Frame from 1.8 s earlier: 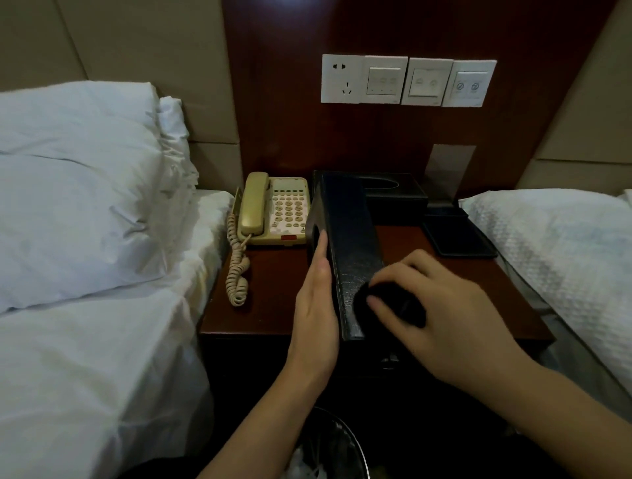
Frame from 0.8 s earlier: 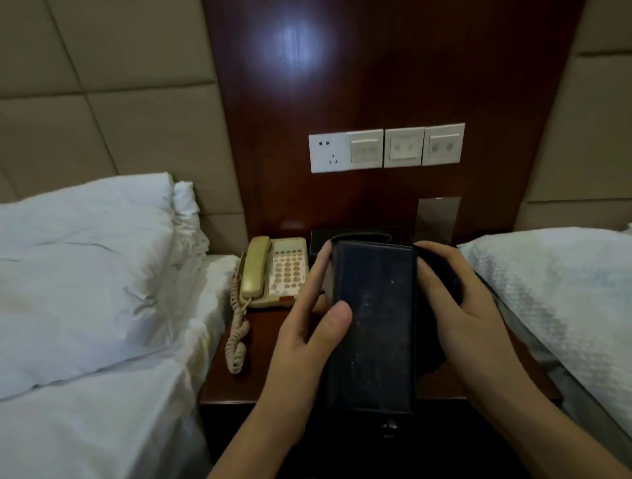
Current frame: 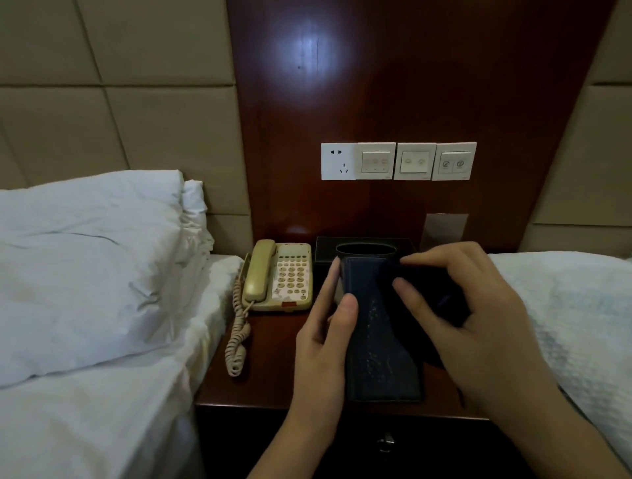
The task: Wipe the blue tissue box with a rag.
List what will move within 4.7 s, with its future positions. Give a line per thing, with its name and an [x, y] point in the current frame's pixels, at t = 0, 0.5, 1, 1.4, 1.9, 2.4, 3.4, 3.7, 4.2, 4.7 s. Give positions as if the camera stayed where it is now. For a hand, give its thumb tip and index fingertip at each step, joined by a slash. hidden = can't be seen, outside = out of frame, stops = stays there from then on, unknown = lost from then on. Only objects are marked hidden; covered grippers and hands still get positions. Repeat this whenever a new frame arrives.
dark blue leather tissue box: [379, 331] [374, 332] [377, 336] [374, 331] [362, 336] [358, 343] [360, 323] [366, 317] [355, 293] [359, 282]
black rag: [427, 301] [384, 286] [393, 291] [389, 281] [370, 278] [364, 287] [376, 291] [387, 296] [387, 287] [406, 300]
left hand: [369, 292]/[346, 263] [351, 292]/[342, 258] [349, 302]/[341, 259] [346, 302]/[339, 257] [336, 301]/[338, 259] [337, 304]/[337, 270] [343, 280]/[336, 256] [341, 280]/[340, 251] [358, 300]/[334, 253] [365, 299]/[341, 249]
right hand: [398, 282]/[401, 265] [349, 278]/[351, 253] [360, 278]/[356, 258] [357, 272]/[353, 250] [338, 275]/[336, 251] [336, 280]/[332, 254] [344, 288]/[343, 265] [354, 291]/[349, 268] [361, 278]/[357, 254] [378, 289]/[375, 266]

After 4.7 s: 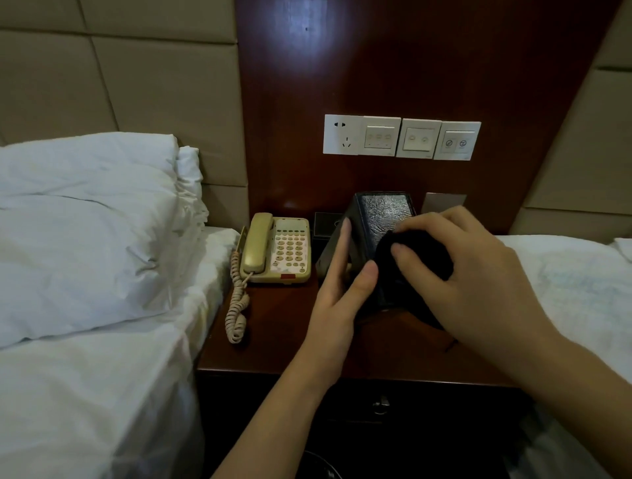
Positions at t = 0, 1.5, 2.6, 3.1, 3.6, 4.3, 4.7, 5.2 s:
dark blue leather tissue box: [373, 249] [382, 240] [402, 290] [376, 336] [365, 335] [367, 345] [373, 343] [379, 344]
black rag: [423, 265] [422, 304] [491, 251] [421, 302] [416, 297] [374, 282] [386, 291] [392, 265]
left hand: [380, 264]/[354, 217] [386, 256]/[349, 211] [395, 253]/[365, 231] [368, 270]/[350, 266] [347, 290]/[341, 259] [348, 293]/[343, 260] [357, 293]/[353, 258] [355, 294]/[355, 262]
right hand: [395, 253]/[391, 232] [391, 295]/[390, 273] [487, 210]/[476, 196] [427, 275]/[416, 263] [413, 276]/[406, 264] [353, 276]/[353, 259] [365, 285]/[363, 269] [369, 255]/[369, 240]

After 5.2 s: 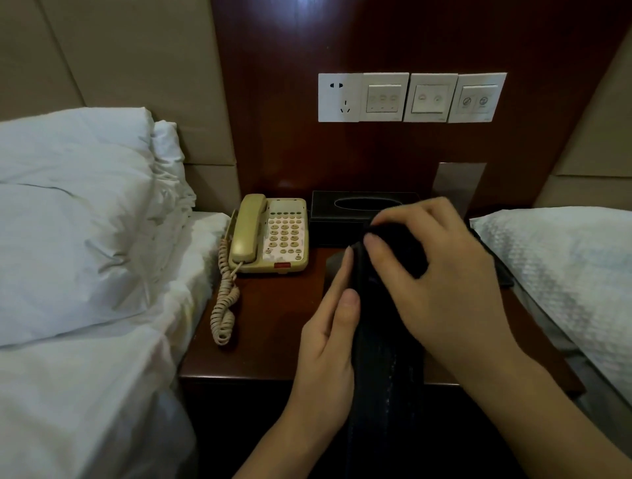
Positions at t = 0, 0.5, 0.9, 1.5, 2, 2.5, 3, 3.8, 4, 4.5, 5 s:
dark blue leather tissue box: [385, 356] [382, 351] [362, 351] [357, 349] [363, 323] [373, 323] [382, 324] [372, 317] [370, 310] [372, 293] [375, 264]
black rag: [401, 255] [422, 261] [411, 305] [399, 306] [397, 294] [393, 281] [415, 292] [403, 337] [411, 328] [394, 339] [400, 302]
left hand: [354, 293]/[355, 250] [350, 290]/[348, 249] [332, 275]/[337, 242] [330, 290]/[331, 255] [325, 278]/[324, 237] [331, 276]/[337, 236] [351, 285]/[352, 242] [347, 277]/[341, 240] [345, 271]/[340, 236] [351, 295]/[353, 258] [353, 290]/[350, 249]
right hand: [370, 243]/[371, 223] [396, 247]/[396, 233] [381, 296]/[380, 281] [377, 288]/[378, 272] [374, 290]/[376, 262] [363, 278]/[359, 251] [384, 291]/[380, 262] [372, 339]/[367, 308] [379, 322]/[379, 295] [373, 334]/[372, 307] [381, 291]/[379, 265]

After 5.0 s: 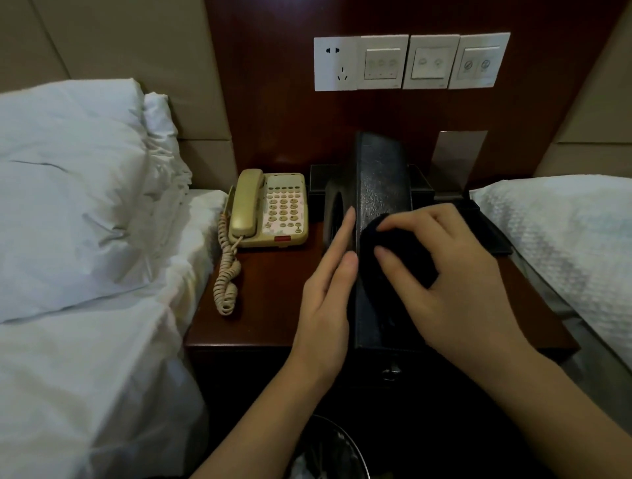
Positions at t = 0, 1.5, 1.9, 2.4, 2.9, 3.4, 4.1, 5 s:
dark blue leather tissue box: [375, 227] [380, 239] [373, 240] [368, 235] [372, 233] [360, 246] [379, 249] [449, 257]
black rag: [401, 262] [394, 331] [398, 339] [397, 318] [414, 338] [442, 319] [462, 307] [564, 211]
left hand: [355, 253]/[351, 213] [351, 265]/[345, 222] [350, 261]/[348, 221] [358, 254]/[345, 213] [362, 266]/[350, 218] [351, 252]/[331, 213] [401, 328]/[370, 238] [419, 225]/[384, 163]
right hand: [382, 252]/[380, 227] [360, 334]/[354, 305] [365, 335]/[358, 309] [359, 321]/[354, 294] [377, 353]/[365, 329] [408, 327]/[401, 307] [425, 305]/[434, 289] [562, 161]/[546, 124]

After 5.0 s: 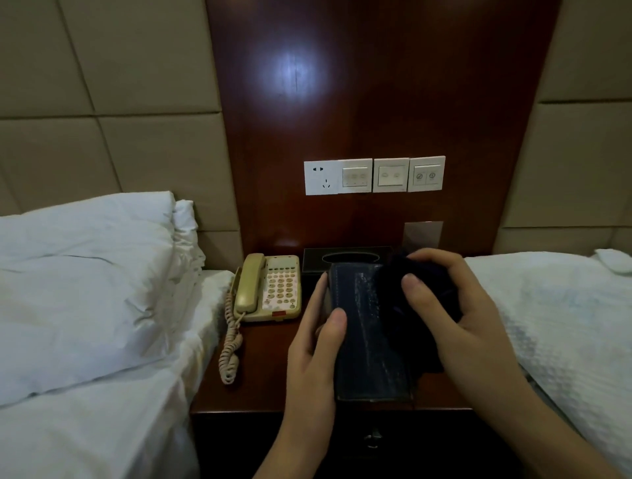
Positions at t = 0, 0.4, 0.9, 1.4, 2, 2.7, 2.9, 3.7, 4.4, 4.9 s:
dark blue leather tissue box: [367, 332] [361, 338] [360, 348] [363, 346] [347, 354] [349, 344] [346, 329] [354, 306] [347, 298] [352, 300]
black rag: [417, 306] [413, 308] [357, 290] [354, 287] [358, 340] [358, 323] [374, 336] [371, 379] [363, 355] [375, 371]
left hand: [350, 313]/[335, 271] [346, 317]/[328, 275] [337, 315]/[326, 281] [346, 311]/[328, 278] [322, 314]/[323, 278] [321, 308]/[325, 268] [327, 302]/[324, 267] [353, 310]/[325, 264] [341, 299]/[321, 262] [345, 300]/[324, 264]
right hand: [410, 280]/[405, 259] [390, 291]/[385, 270] [336, 294]/[322, 274] [326, 288]/[314, 268] [333, 342]/[321, 320] [332, 329]/[323, 306] [347, 337]/[335, 313] [337, 386]/[328, 358] [335, 358]/[327, 337] [346, 374]/[335, 352]

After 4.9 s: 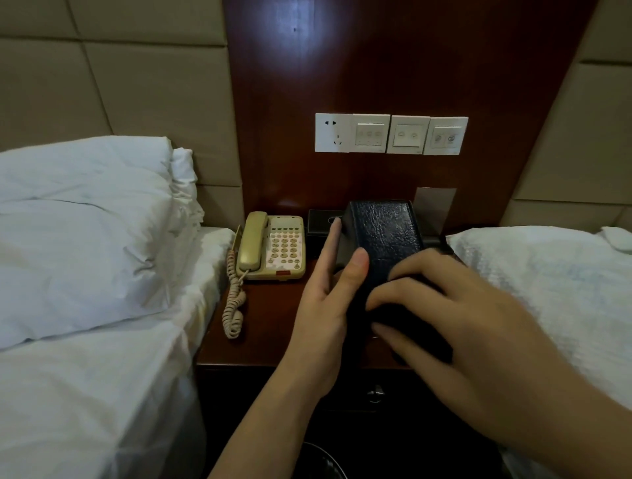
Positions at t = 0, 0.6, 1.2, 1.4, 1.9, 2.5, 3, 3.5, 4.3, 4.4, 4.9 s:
dark blue leather tissue box: [379, 255] [371, 253] [362, 248] [368, 246] [369, 264] [349, 249] [355, 321] [362, 326] [356, 333] [353, 333] [350, 337]
black rag: [413, 326] [417, 318] [440, 284] [466, 277] [465, 243] [478, 282] [444, 283] [418, 303] [401, 283] [389, 285] [353, 275]
left hand: [376, 253]/[348, 218] [363, 256]/[343, 213] [389, 275]/[325, 209] [378, 236]/[325, 204] [382, 228]/[330, 196] [384, 286]/[325, 215] [278, 222]/[327, 239] [316, 236]/[334, 262] [331, 271]/[332, 274] [330, 279]/[330, 274] [321, 262]/[330, 260]
right hand: [380, 328]/[368, 306] [383, 324]/[369, 298] [421, 233]/[417, 224] [467, 213]/[449, 202] [433, 219]/[432, 196] [473, 242]/[460, 227] [426, 254]/[419, 241] [394, 284]/[376, 288] [384, 278]/[390, 258] [380, 285]/[381, 260] [336, 280]/[332, 258]

